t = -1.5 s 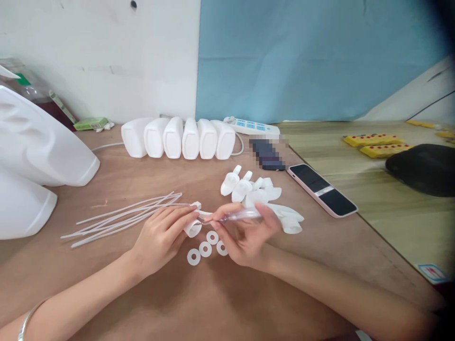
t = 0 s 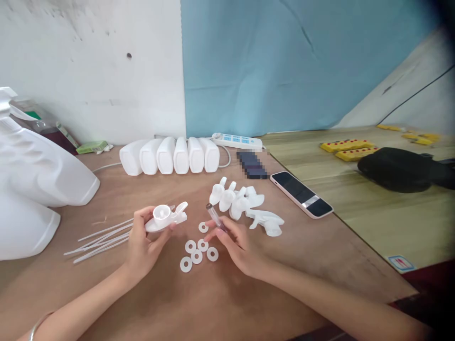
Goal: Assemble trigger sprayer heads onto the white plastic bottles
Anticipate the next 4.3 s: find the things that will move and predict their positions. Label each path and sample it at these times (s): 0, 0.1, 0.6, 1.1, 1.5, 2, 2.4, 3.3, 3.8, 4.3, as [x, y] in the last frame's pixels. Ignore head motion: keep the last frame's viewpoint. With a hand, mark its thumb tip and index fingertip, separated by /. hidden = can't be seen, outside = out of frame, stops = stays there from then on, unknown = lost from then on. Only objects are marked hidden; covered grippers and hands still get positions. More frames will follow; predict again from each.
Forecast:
clear-handled screwdriver: [216, 218] [216, 218] [164, 264] [184, 245] [183, 249] [184, 252] [183, 251] [191, 243] [191, 240] [197, 240]
white trigger sprayer head: [166, 218] [166, 217] [172, 220] [194, 186] [213, 190] [218, 206] [215, 204] [215, 209] stops
white trigger sprayer head: hidden hidden hidden hidden hidden hidden hidden outside outside [5, 101]
white ring gasket: [203, 227] [203, 227] [190, 253] [175, 283] stops
bunch of white ring gaskets: [197, 255] [197, 255] [163, 285] [155, 285] stops
left hand: [171, 224]/[159, 211] [173, 223]/[160, 212] [178, 222]/[165, 217] [203, 189]/[197, 182] [220, 190]/[219, 185] [212, 193]/[218, 187] [217, 176]/[226, 178] [97, 187]/[67, 170] [90, 191]/[59, 177] [81, 190]/[68, 172]
right hand: [215, 228]/[206, 223] [216, 229]/[206, 232] [170, 276]/[162, 297] [193, 254]/[179, 275] [195, 259]/[188, 284] [197, 263]/[199, 294] [195, 263]/[192, 291] [190, 249]/[181, 245] [205, 250]/[185, 239] [191, 267]/[171, 265]

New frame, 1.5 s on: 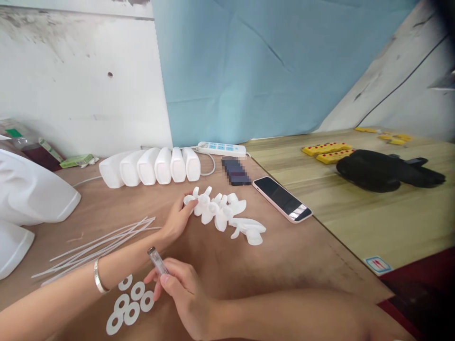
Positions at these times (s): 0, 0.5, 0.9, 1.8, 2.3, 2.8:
clear-handled screwdriver: [159, 262] [156, 266] [157, 265] [169, 255] [170, 252] [176, 252]
white trigger sprayer head: [191, 200] [196, 216] [193, 214] [193, 219] stops
white plastic bottle: [47, 193] [47, 193] [47, 193] [47, 193] [32, 192] [47, 188]
left hand: [197, 200]/[198, 194] [187, 203]/[197, 196] [194, 186]/[205, 186] [70, 203]/[37, 187] [64, 207]/[31, 194] [54, 206]/[40, 189]
right hand: [163, 274]/[154, 302] [161, 278]/[161, 311] [161, 278]/[156, 309] [162, 262]/[154, 259] [178, 263]/[159, 252] [159, 282]/[136, 282]

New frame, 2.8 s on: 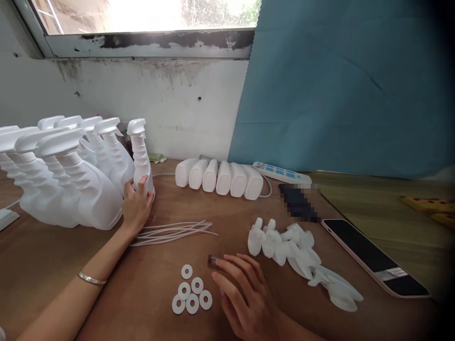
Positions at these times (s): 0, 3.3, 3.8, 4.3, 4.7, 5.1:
white trigger sprayer head: [136, 128] hidden hidden [237, 324] [220, 297] hidden
white plastic bottle: [143, 174] [166, 175] [173, 172] stops
thin white dip tube: hidden hidden [237, 259] [256, 251] [276, 274] [280, 261]
left hand: [150, 189]/[146, 175] [173, 178]/[156, 173] [174, 169]/[168, 169] [175, 186]/[169, 173] outside/[234, 281] unknown

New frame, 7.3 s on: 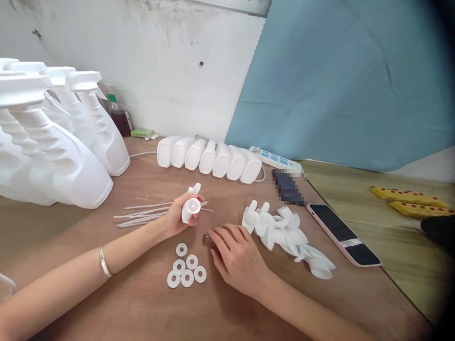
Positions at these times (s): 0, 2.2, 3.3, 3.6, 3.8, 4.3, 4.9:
clear-handled screwdriver: [209, 241] [238, 266] [248, 265] [258, 249] [260, 244] [257, 245] [241, 230]
white trigger sprayer head: [191, 206] [204, 224] [206, 225] [203, 225] [203, 224] [200, 227] [205, 227]
left hand: [199, 196]/[203, 203] [214, 211]/[221, 225] [216, 212]/[219, 227] [214, 214]/[217, 227] [214, 213]/[215, 228] [213, 215]/[210, 228] [216, 215]/[218, 219]
right hand: [218, 247]/[209, 233] [234, 271]/[238, 286] [236, 265]/[235, 265] [244, 250]/[249, 247] [247, 244]/[250, 244] [246, 247]/[251, 247] [243, 228]/[229, 225]

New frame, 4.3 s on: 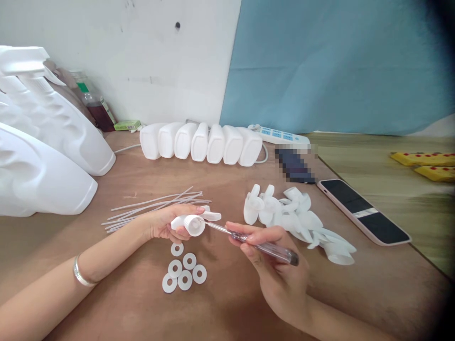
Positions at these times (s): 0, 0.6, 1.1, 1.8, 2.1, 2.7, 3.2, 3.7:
clear-handled screwdriver: [257, 244] [239, 224] [239, 233] [239, 232] [236, 241] [236, 243] [238, 247] [237, 252]
white trigger sprayer head: [192, 224] [198, 223] [200, 223] [188, 205] [188, 202] [201, 213] [234, 200] [243, 198]
white ring gasket: hidden hidden hidden [205, 242] [181, 234] [181, 234] [181, 234] hidden
left hand: [206, 208]/[205, 223] [208, 209]/[214, 211] [214, 236]/[209, 218] [203, 205]/[197, 199] [197, 198]/[195, 195] [208, 212]/[207, 203] [240, 194]/[238, 197] [259, 215]/[243, 184]
right hand: [246, 244]/[251, 245] [241, 220]/[225, 219] [235, 222]/[224, 229] [238, 216]/[221, 233] [237, 228]/[214, 242] [238, 226]/[220, 249] [243, 240]/[229, 263] [245, 246]/[231, 272]

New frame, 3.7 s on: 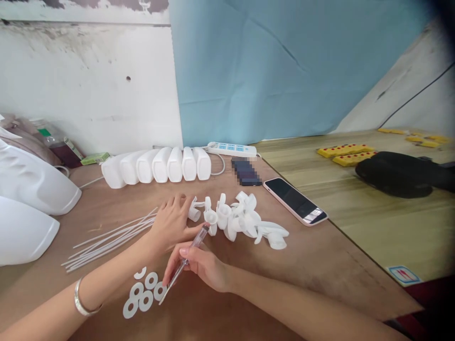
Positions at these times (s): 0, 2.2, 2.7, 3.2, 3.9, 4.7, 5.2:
white plastic bottle: [23, 231] [23, 231] [23, 224] [177, 209] [182, 227] [120, 243] [16, 213]
white trigger sprayer head: hidden outside outside [200, 141] [237, 179] [266, 177] [236, 190]
thin white dip tube: hidden hidden hidden hidden hidden [214, 193] [169, 241]
left hand: [206, 222]/[196, 198] [149, 232]/[162, 230] [154, 234]/[162, 225] [145, 244]/[128, 206] [132, 223]/[153, 234] [56, 241]/[82, 245] [4, 229]/outside
right hand: [182, 250]/[171, 276] outside outside [192, 127]/[193, 141] [232, 171]/[236, 184] [271, 166]/[255, 180] [242, 184]/[229, 196]

